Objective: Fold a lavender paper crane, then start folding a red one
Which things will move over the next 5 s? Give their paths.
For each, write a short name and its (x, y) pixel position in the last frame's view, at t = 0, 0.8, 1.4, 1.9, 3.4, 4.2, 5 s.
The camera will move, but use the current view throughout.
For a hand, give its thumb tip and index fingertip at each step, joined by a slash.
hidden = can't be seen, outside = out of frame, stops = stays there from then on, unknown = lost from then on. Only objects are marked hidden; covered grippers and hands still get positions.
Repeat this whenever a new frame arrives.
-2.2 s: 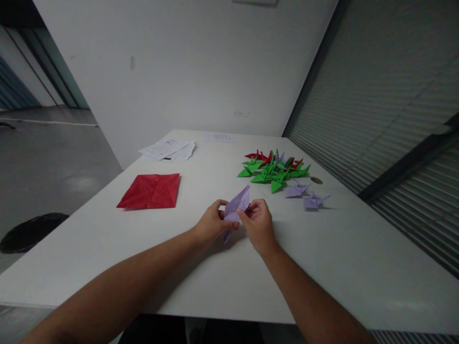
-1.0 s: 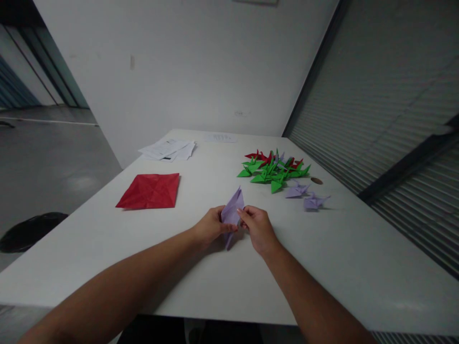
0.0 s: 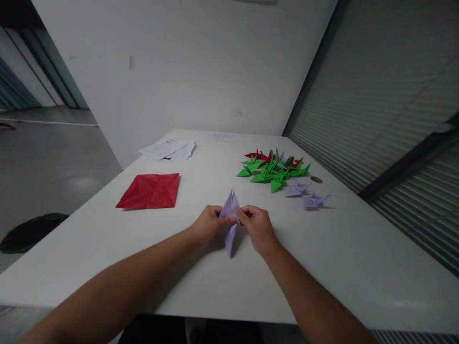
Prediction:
partly folded lavender paper crane: (230, 217) (223, 207) (221, 206) (219, 207) (227, 208) (227, 211) (230, 205)
left hand: (238, 219)/(236, 220) (231, 206)/(221, 200) (227, 203)/(215, 195) (222, 201)/(213, 194) (229, 207)/(220, 202) (228, 212)/(220, 202) (230, 208)/(220, 200)
right hand: (235, 210)/(237, 219) (226, 221)/(231, 229) (230, 222)/(235, 230) (234, 219)/(237, 225) (232, 215)/(236, 215) (230, 221)/(238, 214) (243, 204)/(249, 203)

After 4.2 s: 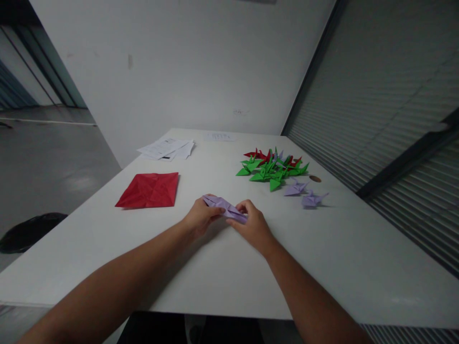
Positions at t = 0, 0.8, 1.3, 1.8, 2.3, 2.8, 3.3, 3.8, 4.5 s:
partly folded lavender paper crane: (226, 209) (229, 204) (224, 226) (229, 219) (231, 216) (230, 215) (228, 215) stops
left hand: (227, 210)/(219, 201) (229, 206)/(219, 198) (226, 216)/(227, 215) (231, 216)/(226, 204) (231, 210)/(230, 209) (231, 211)/(230, 209) (224, 202)/(228, 207) (221, 202)/(227, 207) (223, 198)/(225, 208)
right hand: (229, 219)/(237, 212) (242, 202)/(248, 201) (234, 213)/(238, 212) (229, 213)/(237, 202) (235, 212)/(233, 205) (236, 210)/(230, 208) (234, 213)/(224, 210) (230, 217)/(222, 212) (228, 219)/(221, 217)

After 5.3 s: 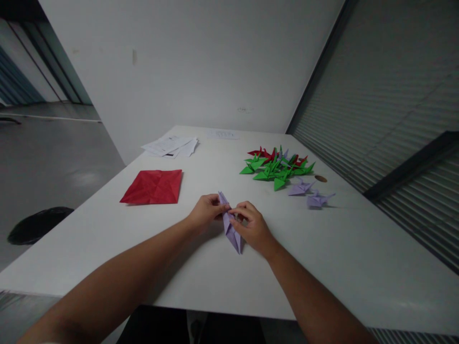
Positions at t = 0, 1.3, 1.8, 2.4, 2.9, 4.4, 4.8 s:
partly folded lavender paper crane: (229, 224) (231, 225) (234, 213) (235, 220) (235, 235) (237, 203) (243, 206)
left hand: (233, 207)/(227, 206) (234, 207)/(226, 210) (231, 204)/(222, 195) (227, 206)/(223, 206) (224, 234)/(227, 228) (236, 212)/(230, 209) (245, 219)/(239, 220)
right hand: (232, 219)/(229, 213) (229, 217)/(230, 216) (235, 214)/(235, 210) (238, 214)/(236, 215) (232, 226)/(229, 230) (257, 196)/(252, 202) (236, 207)/(237, 209)

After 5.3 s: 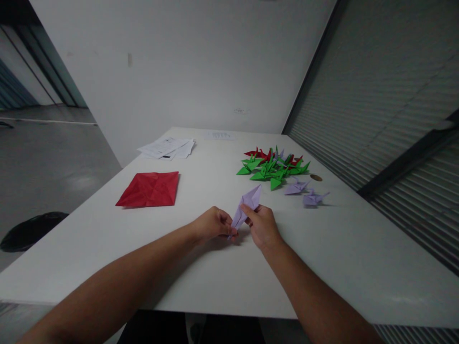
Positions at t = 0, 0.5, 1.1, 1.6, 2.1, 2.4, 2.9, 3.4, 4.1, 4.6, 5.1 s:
partly folded lavender paper crane: (245, 207) (240, 211) (246, 207) (247, 205) (233, 214) (229, 214) (230, 213) stops
left hand: (241, 233)/(233, 233) (243, 227)/(237, 229) (243, 242)/(237, 241) (241, 239)/(233, 239) (233, 211)/(234, 212) (230, 209)/(226, 211) (229, 209)/(226, 209) (226, 213)/(227, 204) (230, 213)/(229, 211) (231, 212)/(227, 213) (232, 214)/(221, 208)
right hand: (239, 204)/(242, 207) (233, 210)/(235, 213) (240, 204)/(244, 208) (243, 202)/(245, 206) (227, 212)/(231, 219) (231, 210)/(238, 220) (235, 210)/(239, 207) (236, 214)/(232, 208) (232, 218)/(231, 208) (234, 211)/(235, 212) (234, 209)/(243, 207)

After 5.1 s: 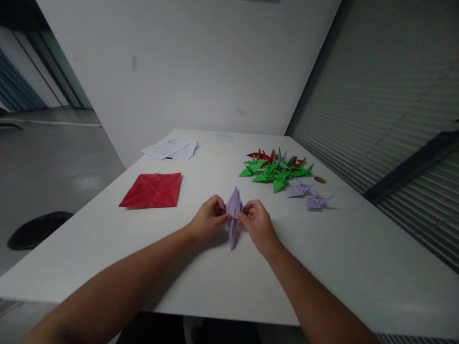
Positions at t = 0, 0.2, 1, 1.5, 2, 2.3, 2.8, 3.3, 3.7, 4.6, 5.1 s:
partly folded lavender paper crane: (234, 213) (234, 215) (236, 229) (235, 236) (235, 235) (234, 234) (234, 234) (235, 235) (235, 228) (230, 208) (232, 208)
left hand: (234, 217)/(222, 210) (236, 217)/(224, 209) (239, 226)/(229, 214) (240, 229)/(231, 216) (243, 233)/(237, 218) (242, 235)/(235, 217) (243, 232)/(235, 217) (242, 236)/(235, 218) (241, 231)/(233, 213) (230, 207)/(218, 205) (230, 206)/(229, 209)
right hand: (236, 212)/(245, 210) (235, 213)/(244, 209) (236, 212)/(238, 210) (235, 213)/(238, 215) (238, 210)/(241, 214) (234, 215)/(237, 214) (232, 217)/(237, 215) (237, 210)/(239, 211) (241, 207)/(244, 205) (228, 224)/(231, 220) (230, 225)/(227, 217)

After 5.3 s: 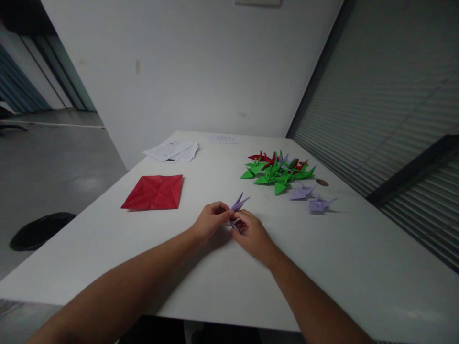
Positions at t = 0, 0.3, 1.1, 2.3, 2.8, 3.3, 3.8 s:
partly folded lavender paper crane: (235, 209) (232, 208) (231, 213) (236, 206) (236, 206) (232, 210) (231, 219)
left hand: (234, 211)/(231, 214) (229, 209)/(227, 212) (229, 213)/(223, 212) (238, 219)/(230, 215) (238, 218)/(227, 216) (236, 215)/(222, 207) (234, 215)/(224, 202)
right hand: (234, 230)/(227, 220) (226, 237)/(226, 216) (239, 224)/(232, 215) (240, 215)/(243, 218) (238, 215)/(245, 210) (234, 218)/(239, 212) (231, 221)/(234, 225)

